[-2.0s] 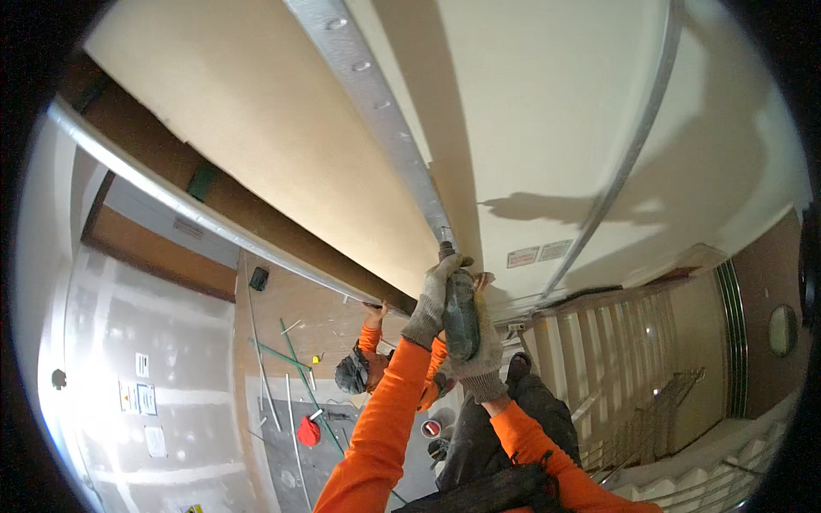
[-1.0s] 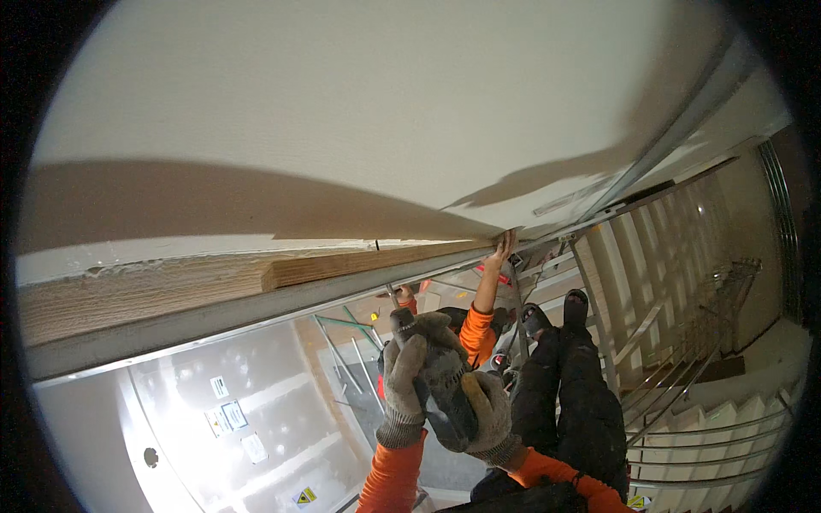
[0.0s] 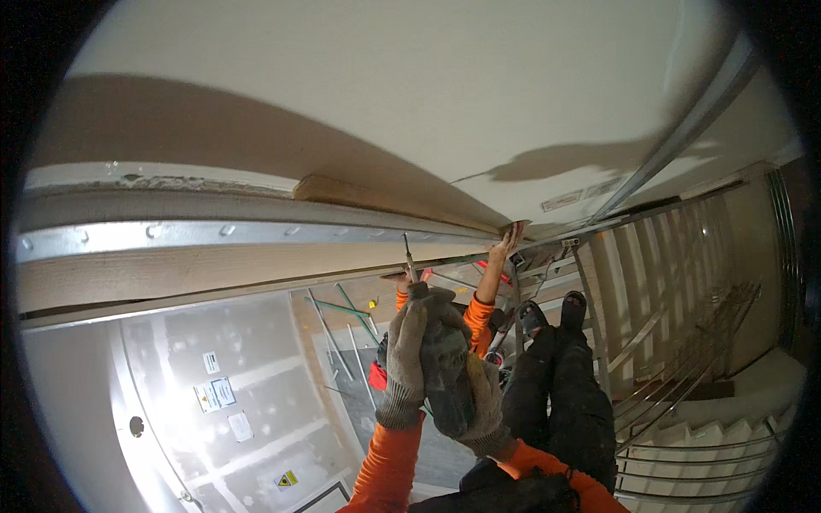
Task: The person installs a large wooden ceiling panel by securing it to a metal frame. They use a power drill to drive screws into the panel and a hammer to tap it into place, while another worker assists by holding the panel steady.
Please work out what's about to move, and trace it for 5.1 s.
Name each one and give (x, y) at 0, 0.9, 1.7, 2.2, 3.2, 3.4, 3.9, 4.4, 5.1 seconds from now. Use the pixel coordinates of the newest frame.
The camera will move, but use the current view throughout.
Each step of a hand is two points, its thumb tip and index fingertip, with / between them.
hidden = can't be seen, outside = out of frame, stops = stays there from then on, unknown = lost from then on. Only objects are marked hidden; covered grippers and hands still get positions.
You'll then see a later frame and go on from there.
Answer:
teal power drill: (445, 369) (450, 373) (462, 368) (482, 393) (541, 410) (545, 413) (573, 408) (578, 412) (583, 391)
long black screw: (405, 242) (413, 232) (427, 224) (422, 252) (455, 260) (467, 249) (498, 218) (544, 210) (530, 192)
left hand: (414, 308)/(445, 299) (412, 249)/(426, 260) (424, 248)/(442, 255) (427, 285)/(445, 288) (457, 290)/(480, 292) (472, 284)/(498, 283) (428, 298)/(400, 257) (399, 185)/(298, 213) (388, 200)/(321, 207)
right hand: (436, 402)/(469, 357) (449, 399)/(480, 364) (456, 402)/(491, 363) (485, 430)/(516, 390) (529, 449)/(575, 391) (529, 459)/(586, 396) (540, 470)/(594, 419) (548, 465)/(596, 418) (555, 450)/(588, 406)

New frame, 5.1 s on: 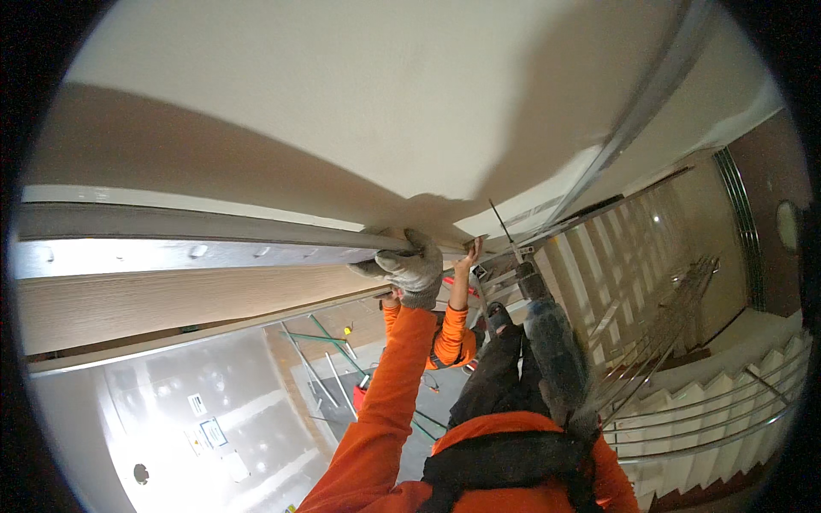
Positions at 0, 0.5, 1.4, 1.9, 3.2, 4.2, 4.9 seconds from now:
teal power drill: (553, 344) (531, 376) (504, 377) (494, 367) (492, 359) (480, 351) (483, 348)
long black screw: (499, 218) (463, 252) (424, 273) (424, 257) (432, 257) (425, 256) (427, 253)
left hand: (411, 230)/(373, 238) (381, 251)/(327, 262) (360, 227)/(338, 233) (386, 211)/(332, 251) (404, 244)/(341, 229) (377, 209)/(331, 204) (373, 210)/(337, 201)
right hand: (544, 387)/(560, 354) (536, 397)/(546, 369) (510, 387)/(509, 366) (503, 373)/(503, 357) (516, 348)/(502, 348) (500, 341)/(484, 334) (504, 349)/(495, 330)

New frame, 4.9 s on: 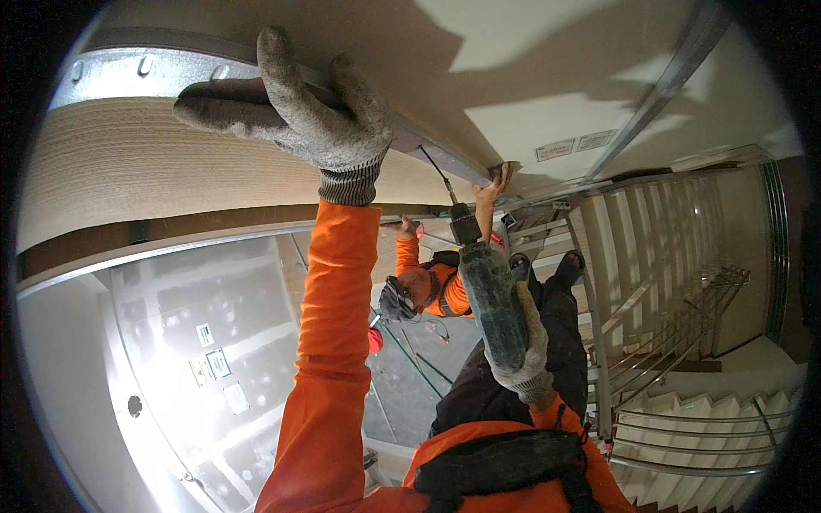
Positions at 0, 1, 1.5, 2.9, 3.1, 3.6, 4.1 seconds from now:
teal power drill: (493, 301) (573, 273) (586, 264) (629, 244) (628, 241) (605, 236) (616, 237)
left hand: (334, 68)/(266, 44) (331, 78)/(221, 78) (346, 71)/(219, 81) (350, 132)/(310, 128) (326, 114)/(290, 97) (355, 89)/(306, 66) (358, 56)/(262, 46)
right hand: (522, 307)/(513, 278) (552, 317)/(575, 293) (573, 306)/(597, 277) (621, 280)/(639, 255) (615, 280)/(630, 259) (599, 273)/(610, 248) (607, 272)/(616, 253)

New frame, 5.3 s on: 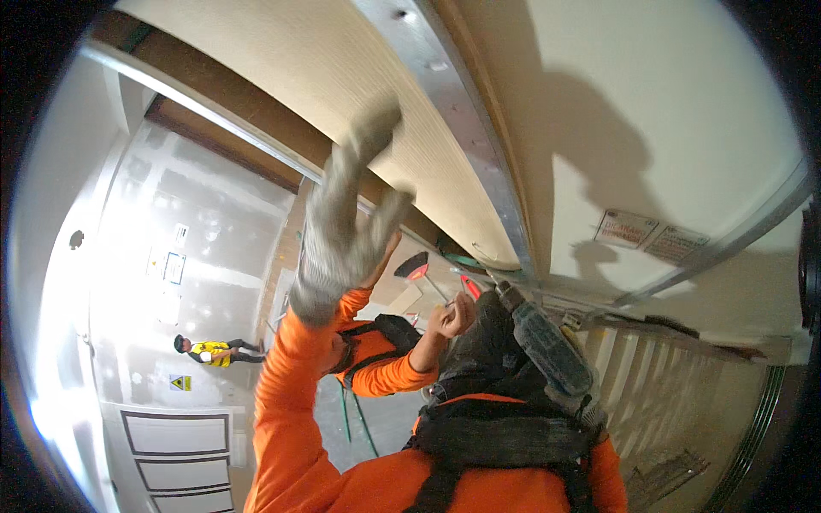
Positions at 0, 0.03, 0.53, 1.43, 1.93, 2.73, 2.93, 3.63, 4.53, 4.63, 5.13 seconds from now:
teal power drill: (550, 348) (551, 349) (549, 354) (608, 468) (579, 454) (595, 434) (619, 416) (566, 456) (519, 407) (527, 414) (561, 388)
long black screw: hidden hidden hidden (556, 220) (477, 261) (425, 220) (449, 196) (430, 117) (393, 60) (384, 62) (397, 56)
left hand: (409, 191)/(381, 114) (416, 228)/(398, 165) (466, 310)/(468, 296) (526, 294)/(565, 149) (428, 305)/(559, 186) (433, 284)/(528, 253) (461, 261)/(542, 259) (445, 187)/(534, 254) (408, 69)/(442, 86) (399, 81)/(447, 101) (396, 92)/(475, 101)
right hand: (547, 388)/(568, 327) (546, 389)/(567, 329) (543, 392)/(567, 339) (567, 475)/(633, 456) (563, 466)/(603, 445) (546, 449)/(610, 439) (560, 436)/(614, 419) (573, 433)/(624, 434) (505, 423)/(594, 467) (515, 418)/(601, 472) (484, 424)/(593, 450)

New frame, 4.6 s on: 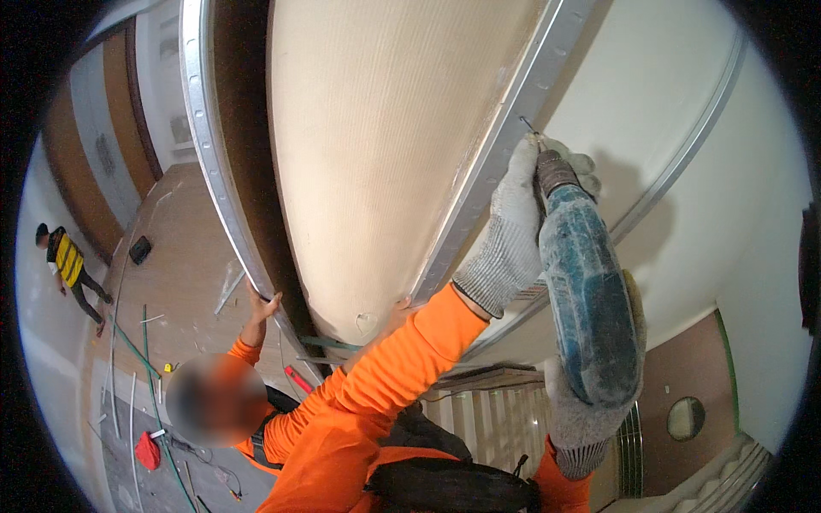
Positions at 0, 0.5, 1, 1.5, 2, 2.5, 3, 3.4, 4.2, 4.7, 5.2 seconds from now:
teal power drill: (589, 292) (584, 287) (594, 288) (582, 287) (594, 291) (595, 292) (605, 284) (620, 285) (621, 273) (630, 265) (629, 242)
long black screw: (529, 124) (523, 124) (539, 138) (520, 121) (520, 124) (519, 124) (509, 125) stops
left hand: (530, 136)/(562, 154) (524, 139)/(548, 158) (533, 77)/(529, 55) (522, 97)/(524, 60) (548, 192)/(585, 213) (549, 187)/(587, 212) (560, 175)/(597, 200) (569, 171)/(607, 200) (572, 162)/(607, 190) (565, 155)/(599, 185) (562, 149)/(595, 175)
right hand: (538, 363)/(618, 324) (543, 356)/(610, 311) (564, 351)/(621, 318) (541, 351)/(598, 298) (543, 347)/(629, 274) (549, 346)/(629, 263) (559, 345)/(640, 249) (584, 337)/(647, 237) (580, 330)/(649, 235) (596, 318)/(646, 233) (600, 308)/(637, 221)

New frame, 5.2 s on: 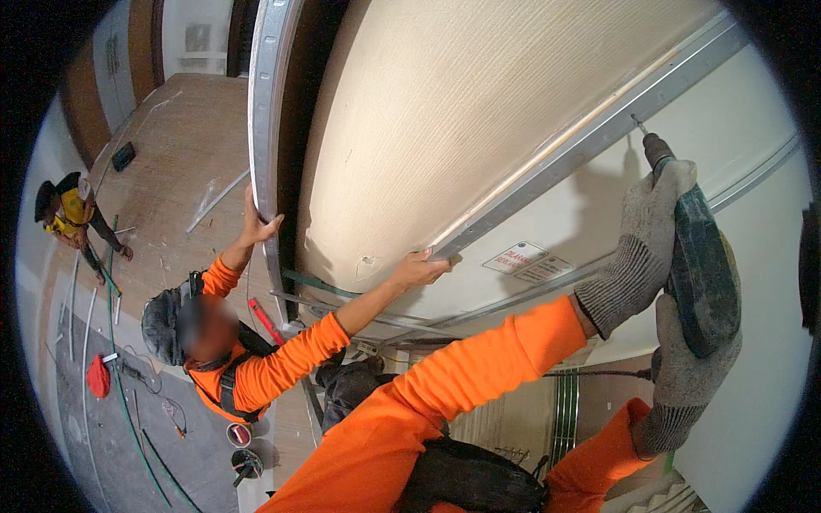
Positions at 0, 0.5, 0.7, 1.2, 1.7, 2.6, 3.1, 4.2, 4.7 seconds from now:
left hand: (677, 166)/(684, 197) (671, 158)/(678, 186) (676, 155)/(674, 182) (676, 151)/(676, 177) (677, 154)/(682, 187) (691, 166)/(691, 203) (694, 171)/(691, 204) (686, 164)/(690, 207) (676, 158)/(685, 204)
right hand: (664, 311)/(709, 249) (665, 284)/(702, 260) (662, 282)/(697, 258) (665, 284)/(689, 264) (667, 292)/(695, 265) (679, 306)/(680, 312) (677, 310)/(676, 312) (665, 312)/(678, 306) (660, 324)/(667, 321)

